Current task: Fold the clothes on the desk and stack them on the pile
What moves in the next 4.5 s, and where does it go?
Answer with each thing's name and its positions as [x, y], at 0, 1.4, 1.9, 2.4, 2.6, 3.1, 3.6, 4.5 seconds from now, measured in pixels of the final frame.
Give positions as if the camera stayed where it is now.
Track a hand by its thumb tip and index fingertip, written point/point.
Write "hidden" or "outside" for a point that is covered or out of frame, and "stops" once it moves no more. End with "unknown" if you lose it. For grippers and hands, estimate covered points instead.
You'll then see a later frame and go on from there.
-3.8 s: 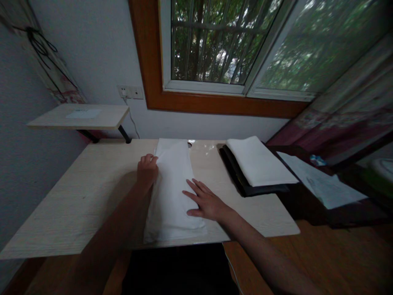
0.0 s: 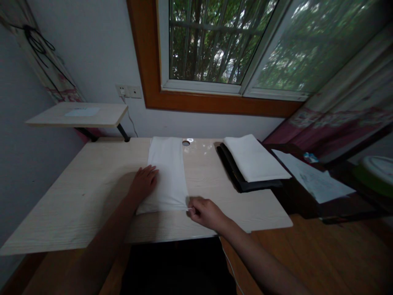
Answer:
left hand: [155, 178]/[159, 172] [153, 178]/[157, 173] [153, 179]/[157, 171] [144, 189]/[152, 186] [141, 194]/[153, 192] [153, 203]/[160, 199] [147, 201]/[155, 200] [146, 203]/[153, 203]
right hand: [192, 211]/[191, 212] [188, 198]/[188, 201] [189, 202]/[187, 194] [185, 204]/[184, 202] [189, 198]/[190, 200] [194, 186]/[193, 195] [192, 199]/[193, 194] [196, 200]/[190, 200]

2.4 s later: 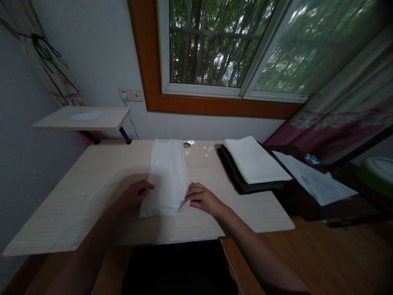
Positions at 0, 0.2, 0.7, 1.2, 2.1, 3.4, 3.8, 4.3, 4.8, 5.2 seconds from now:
white garment: [168, 176] [168, 176] [171, 176] [171, 176] [171, 177] [170, 177] [170, 177] [171, 178] [170, 196] [171, 179]
left hand: [145, 191]/[153, 188] [143, 196]/[154, 194] [155, 205]/[161, 200] [149, 202]/[156, 202] [147, 205]/[154, 204] [147, 204]/[154, 201] [146, 205]/[154, 199] [148, 209]/[152, 203] [144, 229]/[143, 233] [151, 165]/[150, 162]
right hand: [186, 206]/[185, 204] [189, 200]/[191, 202] [194, 188]/[194, 197] [192, 200]/[194, 196] [197, 201]/[191, 201] [198, 197]/[195, 197] [197, 199]/[195, 199] [198, 201]/[196, 201] [203, 225]/[200, 221] [194, 162]/[195, 158]

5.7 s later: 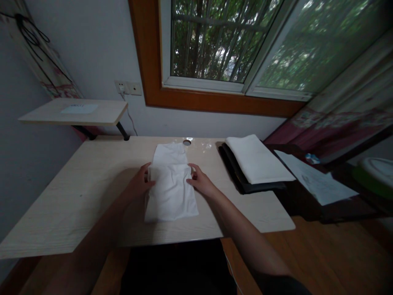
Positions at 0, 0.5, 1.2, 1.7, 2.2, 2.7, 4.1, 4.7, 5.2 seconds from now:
white garment: [171, 182] [170, 185] [169, 184] [170, 184] [167, 166] [166, 165] [165, 165] [165, 167] [166, 177]
left hand: [155, 182]/[151, 165] [145, 176]/[146, 170] [145, 168]/[143, 168] [158, 184]/[162, 177] [158, 169]/[160, 163] [149, 184]/[143, 187] [163, 179]/[165, 169] [156, 180]/[154, 168] [157, 192]/[155, 179]
right hand: [188, 181]/[189, 166] [188, 180]/[188, 169] [189, 181]/[189, 168] [189, 182]/[189, 170] [184, 170]/[186, 159] [187, 189]/[188, 177] [166, 179]/[167, 168] [180, 182]/[182, 170] [185, 197]/[185, 183]

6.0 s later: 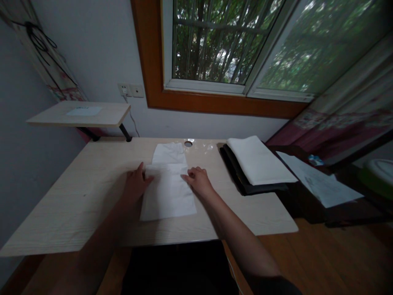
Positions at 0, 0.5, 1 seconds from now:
right hand: [184, 176]/[187, 177] [184, 172]/[188, 161] [186, 174]/[185, 165]

